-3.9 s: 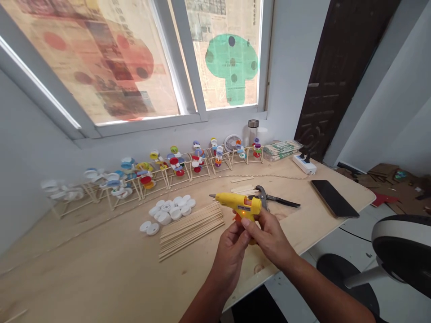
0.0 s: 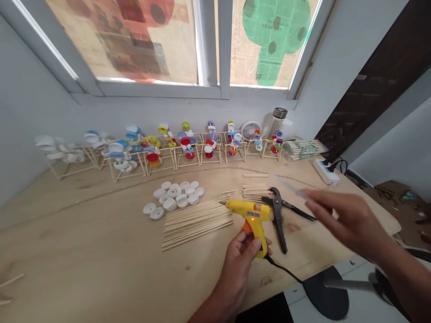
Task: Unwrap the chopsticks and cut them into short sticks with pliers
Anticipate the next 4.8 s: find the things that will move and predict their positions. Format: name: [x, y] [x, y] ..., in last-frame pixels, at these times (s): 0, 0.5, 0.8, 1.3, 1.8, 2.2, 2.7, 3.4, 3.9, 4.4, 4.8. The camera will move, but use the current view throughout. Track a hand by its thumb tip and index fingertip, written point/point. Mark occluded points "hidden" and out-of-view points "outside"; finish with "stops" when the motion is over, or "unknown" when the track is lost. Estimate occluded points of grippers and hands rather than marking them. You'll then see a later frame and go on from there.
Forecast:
yellow hot glue gun: [252, 214] [214, 243] [201, 227] [188, 199] [194, 197] [196, 196] [204, 200] [230, 212] [243, 217] stops
long translucent glue stick: [302, 193] [284, 266] [268, 250] [245, 215] [250, 211] [278, 247] [280, 244] [298, 254] [309, 260] [306, 254] [313, 255]
left hand: [262, 239]/[264, 233] [224, 280]/[232, 263] [207, 263]/[215, 249] [193, 227]/[194, 228] [197, 218]/[198, 229] [200, 218]/[200, 229] [208, 222]/[207, 232] [234, 236]/[234, 243] [248, 242]/[244, 252] [246, 239]/[244, 248] [248, 236]/[254, 243]
right hand: [310, 204]/[294, 192] [293, 280]/[274, 263] [269, 257]/[257, 247] [243, 219]/[241, 221] [250, 215]/[246, 214] [245, 216]/[239, 227] [251, 222]/[247, 230] [264, 233]/[259, 241] [277, 236]/[270, 243] [280, 236]/[270, 228] [277, 289]/[266, 272]

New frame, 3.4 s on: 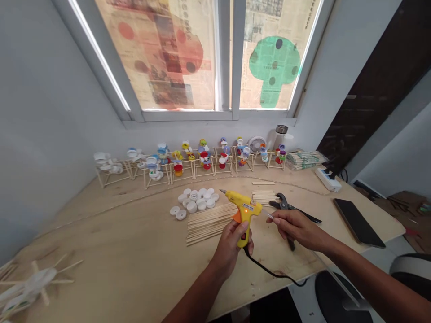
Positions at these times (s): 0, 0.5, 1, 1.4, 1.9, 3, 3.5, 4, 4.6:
yellow hot glue gun: [245, 205] [254, 210] [253, 211] [254, 212] [259, 213] [269, 216] [273, 211] [287, 207] [303, 202]
long translucent glue stick: [300, 235] [313, 241] [309, 237] [313, 235] [320, 234] [325, 239] [333, 240] [339, 231] [350, 228]
left hand: [249, 222]/[249, 231] [261, 227]/[258, 237] [259, 225]/[257, 234] [260, 224]/[265, 231] [266, 225]/[270, 223] [276, 230]/[281, 238] [280, 223]/[287, 227] [293, 214]/[298, 215] [297, 224]/[299, 220]
right hand: [273, 219]/[269, 229] [283, 223]/[278, 232] [286, 224]/[277, 220] [286, 263]/[276, 250] [289, 250]/[282, 244] [303, 229]/[304, 229] [294, 236]/[287, 232] [295, 238]/[290, 235] [306, 224]/[303, 222]

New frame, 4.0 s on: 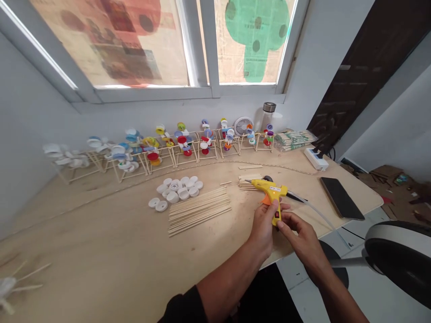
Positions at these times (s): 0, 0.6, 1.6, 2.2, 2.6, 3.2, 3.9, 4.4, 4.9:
yellow hot glue gun: [273, 190] [290, 184] [301, 183] [296, 183] stops
long translucent glue stick: [322, 215] [334, 210] [347, 215] [347, 213] [349, 215] [342, 221] stops
black cutting pliers: [288, 195] [288, 195] [266, 193] [266, 193] [266, 193] [265, 194] [270, 197] [222, 259] [198, 275]
left hand: [277, 198]/[282, 199] [281, 208]/[284, 203] [257, 230]/[262, 225] [254, 229]/[260, 222] [254, 230]/[261, 222] [257, 225]/[259, 206] [260, 233]/[260, 211] [227, 289]/[240, 254] [216, 297]/[217, 249]
right hand: [278, 222]/[274, 218] [290, 207]/[288, 204] [300, 198]/[300, 201] [295, 193]/[297, 196] [295, 196]/[295, 200] [282, 209]/[285, 209] [290, 213]/[289, 209] [247, 262]/[241, 253] [241, 308]/[230, 251]

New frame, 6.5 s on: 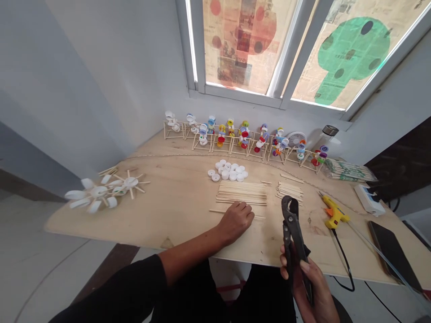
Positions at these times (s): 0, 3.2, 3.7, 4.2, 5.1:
black cutting pliers: [292, 229] hidden hidden [283, 219] [283, 220]
left hand: [250, 216]/[248, 219] [223, 171]/[227, 171] [224, 174]/[224, 174] [228, 174]/[229, 172] [250, 181]/[247, 185]

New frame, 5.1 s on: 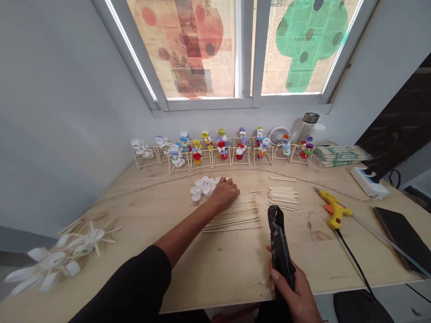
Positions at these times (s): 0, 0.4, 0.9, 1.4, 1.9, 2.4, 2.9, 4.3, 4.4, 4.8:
black cutting pliers: [278, 238] [279, 238] [279, 238] [280, 238] [261, 247] [245, 254] [241, 251] [254, 253] [263, 251] [317, 255]
wooden chopstick: hidden hidden [237, 198] [199, 197] [206, 238] [208, 227] [227, 227] [228, 225] [224, 215] [283, 207]
left hand: [237, 195]/[235, 200] [239, 195]/[238, 200] [237, 196]/[239, 200] [196, 208]/[202, 201] [204, 252]/[212, 235] [200, 245]/[208, 236] [214, 243]/[223, 238] [213, 241]/[211, 252] [214, 232]/[212, 242] [276, 209]/[275, 211]
right hand: [275, 268]/[269, 253] [275, 269]/[268, 253] [276, 270]/[272, 252] [273, 270]/[270, 252] [256, 289]/[254, 280] [246, 294]/[244, 264] [244, 293]/[244, 260] [258, 298]/[253, 263] [267, 295]/[262, 262] [311, 291]/[303, 288]

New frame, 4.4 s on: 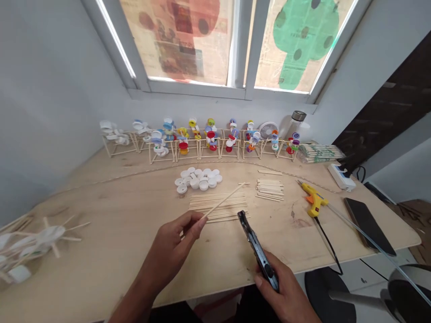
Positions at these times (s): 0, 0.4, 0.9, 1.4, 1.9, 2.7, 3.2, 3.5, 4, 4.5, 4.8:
black cutting pliers: [253, 240] [301, 239] [308, 236] [309, 237] [299, 211] [268, 199] [266, 200] [272, 196] [277, 195] stops
wooden chopstick: [217, 205] [271, 198] [273, 199] [275, 200] [257, 232] [242, 235] [243, 244] [246, 233] stops
short wooden stick: hidden hidden hidden [272, 190] [257, 214] [236, 254] [237, 258] [240, 247] stops
left hand: [206, 222]/[204, 232] [265, 200]/[264, 202] [269, 197]/[268, 200] [269, 197]/[272, 199] [263, 226]/[263, 228] [246, 240]/[249, 249] [244, 240]/[254, 253] [245, 243]/[249, 253] stops
right hand: [257, 278]/[252, 250] [296, 270]/[288, 269] [304, 266]/[293, 265] [300, 269]/[292, 263] [281, 238]/[280, 231] [249, 231]/[253, 213] [246, 229]/[250, 222] [251, 223]/[256, 209] [254, 219]/[261, 204] stops

